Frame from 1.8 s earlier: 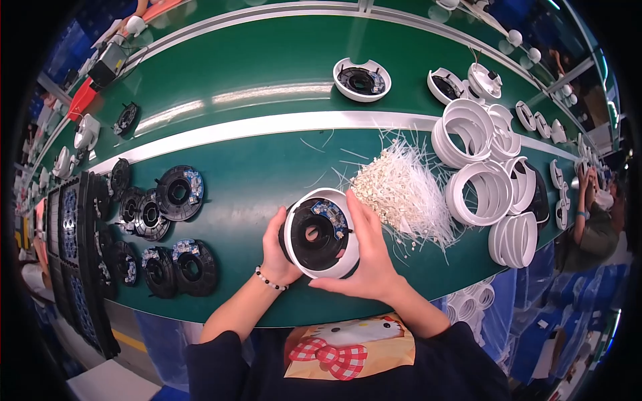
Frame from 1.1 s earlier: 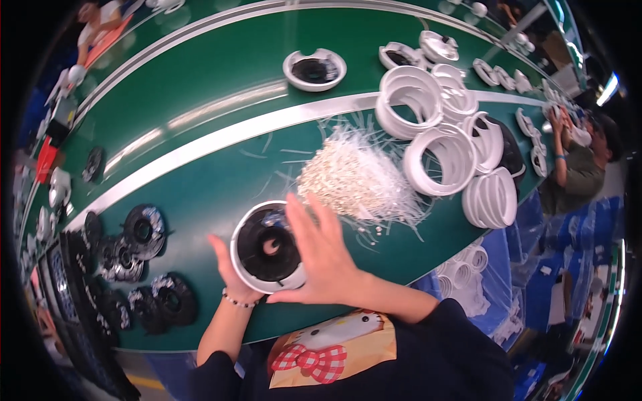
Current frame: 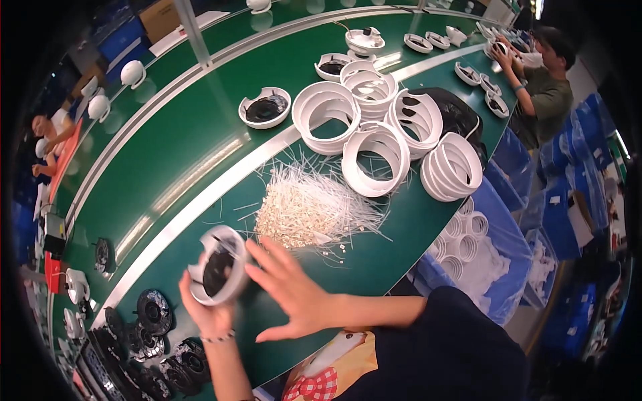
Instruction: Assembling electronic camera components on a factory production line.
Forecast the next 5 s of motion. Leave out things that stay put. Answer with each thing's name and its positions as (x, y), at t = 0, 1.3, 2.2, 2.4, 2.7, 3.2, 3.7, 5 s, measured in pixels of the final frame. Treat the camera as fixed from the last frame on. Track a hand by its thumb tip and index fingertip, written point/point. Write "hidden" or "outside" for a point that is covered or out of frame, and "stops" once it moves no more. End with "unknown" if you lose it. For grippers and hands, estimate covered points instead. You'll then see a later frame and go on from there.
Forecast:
white plastic housing ring: (218, 266) (193, 155) stops
black disc with circuit board: (218, 269) (208, 143) stops
white plastic housing ring: (376, 159) (288, 316) (271, 332) (269, 332) (226, 272) (220, 293) (228, 305) (226, 305)
black disc with circuit board: (154, 312) (173, 298) (201, 284) (201, 281) (213, 282) (213, 298) (221, 310) (221, 306)
left hand: (182, 272)/(199, 252) (176, 284)/(164, 265) (202, 289)/(191, 279) (203, 287)/(193, 277) (222, 291)/(207, 277) (200, 293)/(221, 269) (201, 286)/(230, 251) (224, 257)/(242, 249)
right hand: (262, 328)/(251, 261) (330, 311)/(320, 303) (308, 347)/(258, 309) (313, 344)/(254, 320) (258, 308)/(247, 223) (257, 325)/(230, 243) (265, 318)/(241, 247) (284, 279)/(268, 283)

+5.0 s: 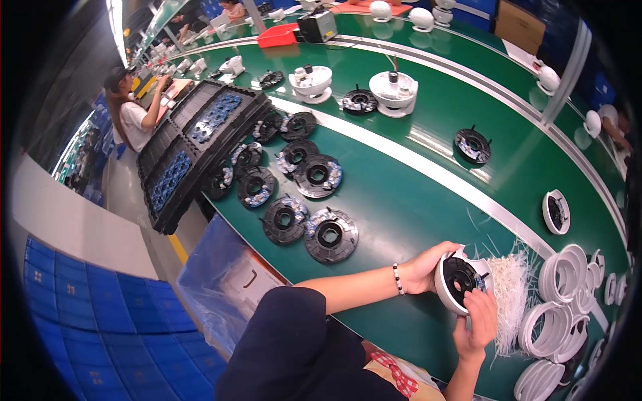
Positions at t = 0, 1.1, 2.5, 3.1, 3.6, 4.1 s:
white plastic housing ring: (462, 283) (570, 212) stops
black disc with circuit board: (463, 281) (570, 212) stops
white plastic housing ring: (546, 329) (546, 329) (406, 308) (461, 260) (440, 262) (449, 265)
black disc with circuit board: (471, 146) (475, 149) (439, 220) (471, 256) (452, 261) (459, 262)
left hand: (456, 245)/(468, 258) (472, 135)/(471, 119) (424, 241)/(418, 207) (425, 249)/(462, 242) (424, 233)/(446, 237) (430, 239)/(445, 223)
right hand: (464, 307)/(465, 299) (544, 333)/(560, 326) (393, 338)/(413, 284) (438, 283)/(488, 247) (417, 285)/(478, 247) (424, 294)/(485, 248)

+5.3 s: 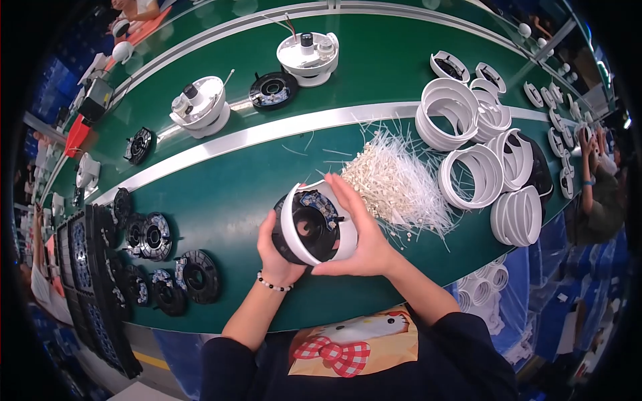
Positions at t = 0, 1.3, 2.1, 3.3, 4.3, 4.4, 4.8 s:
white plastic housing ring: (319, 223) (312, 224) (177, 84) (275, 58) stops
black disc with circuit board: (307, 227) (313, 224) (175, 84) (275, 57) stops
white plastic housing ring: (470, 176) (470, 176) (470, 176) (437, 225) (325, 268) (321, 268) (317, 210)
black disc with circuit board: (273, 90) (273, 90) (273, 90) (370, 89) (266, 189) (271, 195) (301, 207)
left hand: (266, 209)/(303, 190) (254, 215)/(307, 186) (149, 104)/(161, 91) (360, 70)/(356, 55) (236, 178)/(230, 156) (239, 186)/(232, 167) (278, 218)/(269, 192)
right hand: (316, 275)/(331, 184) (314, 269)/(324, 176) (467, 222)/(487, 197) (429, 276)/(430, 268) (351, 301)/(307, 253) (343, 297)/(303, 248) (309, 251)/(351, 170)

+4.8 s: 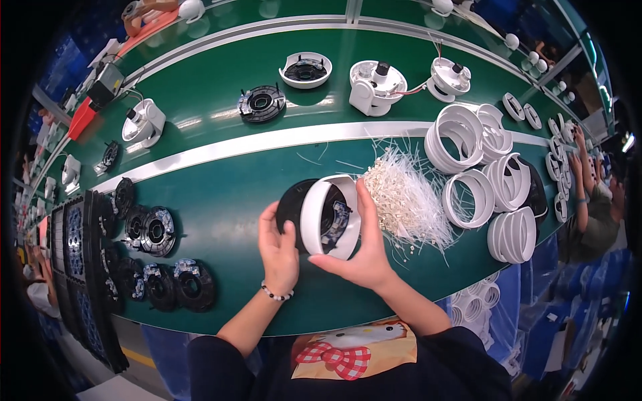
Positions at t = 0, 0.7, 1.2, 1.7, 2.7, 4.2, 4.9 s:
white plastic housing ring: (331, 218) (307, 237) (297, 228) (316, 228) (324, 83) stops
black disc with circuit board: (311, 215) (302, 237) (296, 229) (315, 226) (323, 83) stops
white plastic housing ring: (468, 198) (468, 198) (468, 198) (468, 198) (469, 203) (314, 260) (310, 219)
black disc with circuit board: (262, 104) (262, 104) (262, 104) (262, 104) (262, 104) (255, 191) (295, 219)
left hand: (291, 223)/(282, 197) (266, 213)/(309, 207) (259, 241)/(296, 205) (285, 238)/(305, 192) (310, 81)/(311, 64) (268, 210)/(244, 187) (257, 202)/(301, 197)
right hand: (319, 257)/(365, 183) (298, 283)/(334, 194) (285, 279)/(329, 190) (292, 271)/(337, 187) (462, 234)/(468, 229) (315, 294)/(318, 224) (306, 265)/(339, 178)

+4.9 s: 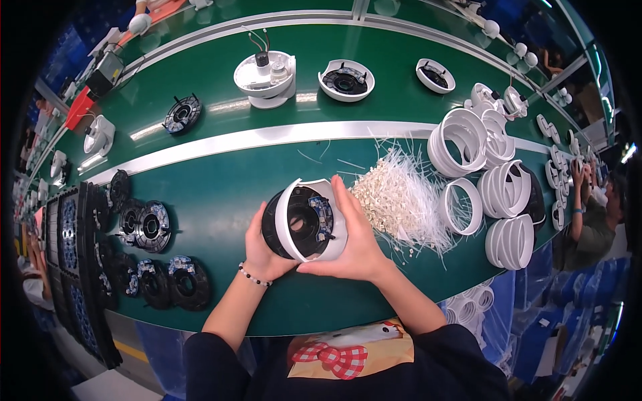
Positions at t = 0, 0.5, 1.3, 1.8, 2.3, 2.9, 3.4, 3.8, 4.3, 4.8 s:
white plastic housing ring: (312, 221) (307, 230) (297, 235) (289, 214) (183, 111) (201, 101) stops
black disc with circuit board: (298, 223) (292, 232) (298, 236) (290, 217) (181, 112) (200, 102) stops
white plastic housing ring: (458, 140) (458, 140) (458, 140) (458, 140) (462, 141) (420, 155) (313, 287) (317, 278) (325, 285) (310, 275)
black disc with circuit board: (183, 114) (183, 114) (183, 114) (183, 114) (183, 114) (265, 96) (266, 122) (266, 189) stops
left hand: (256, 200)/(302, 195) (261, 206)/(300, 201) (245, 208)/(299, 204) (246, 204)/(277, 189) (152, 116)/(166, 112) (252, 88)/(240, 72) (253, 126)/(247, 118) (260, 201)/(243, 182) (257, 206)/(240, 189) (263, 209)/(246, 190)
right hand: (305, 267)/(342, 177) (300, 278)/(335, 188) (306, 278)/(309, 188) (298, 267)/(333, 183) (450, 177)/(457, 159) (428, 217)/(425, 210) (344, 321)/(323, 284) (331, 309)/(310, 254) (326, 320)/(303, 260) (315, 307)/(318, 237)

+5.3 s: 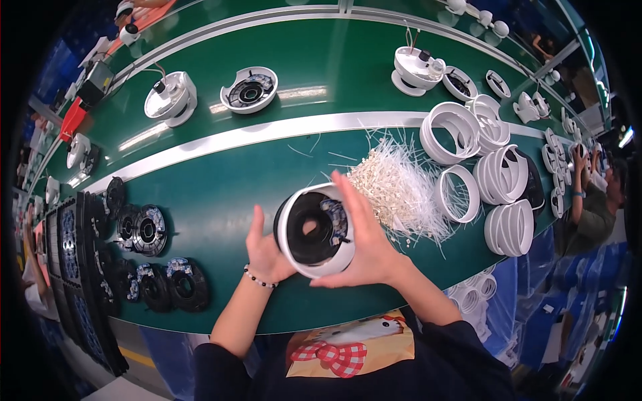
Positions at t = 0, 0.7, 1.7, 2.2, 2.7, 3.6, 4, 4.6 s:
white plastic housing ring: (317, 230) (307, 242) (168, 139) (204, 104) stops
black disc with circuit board: (311, 228) (308, 240) (167, 137) (204, 104) stops
white plastic housing ring: (457, 193) (457, 193) (457, 193) (471, 213) (297, 277) (317, 250) (297, 231) (303, 246)
black disc with circuit board: (187, 285) (187, 285) (187, 285) (187, 285) (200, 277) (257, 240) (298, 235) (304, 244)
left hand: (260, 208)/(312, 199) (244, 214)/(305, 207) (139, 146)/(153, 136) (144, 133)/(136, 123) (198, 279)/(192, 253) (246, 239)/(238, 219) (260, 228)/(282, 205) (253, 214)/(303, 206)
right hand: (318, 273)/(347, 176) (310, 283)/(304, 199) (464, 229)/(473, 211) (456, 238)/(464, 233) (323, 309)/(320, 305) (305, 292)/(337, 215) (291, 281)/(331, 201) (307, 286)/(318, 201)

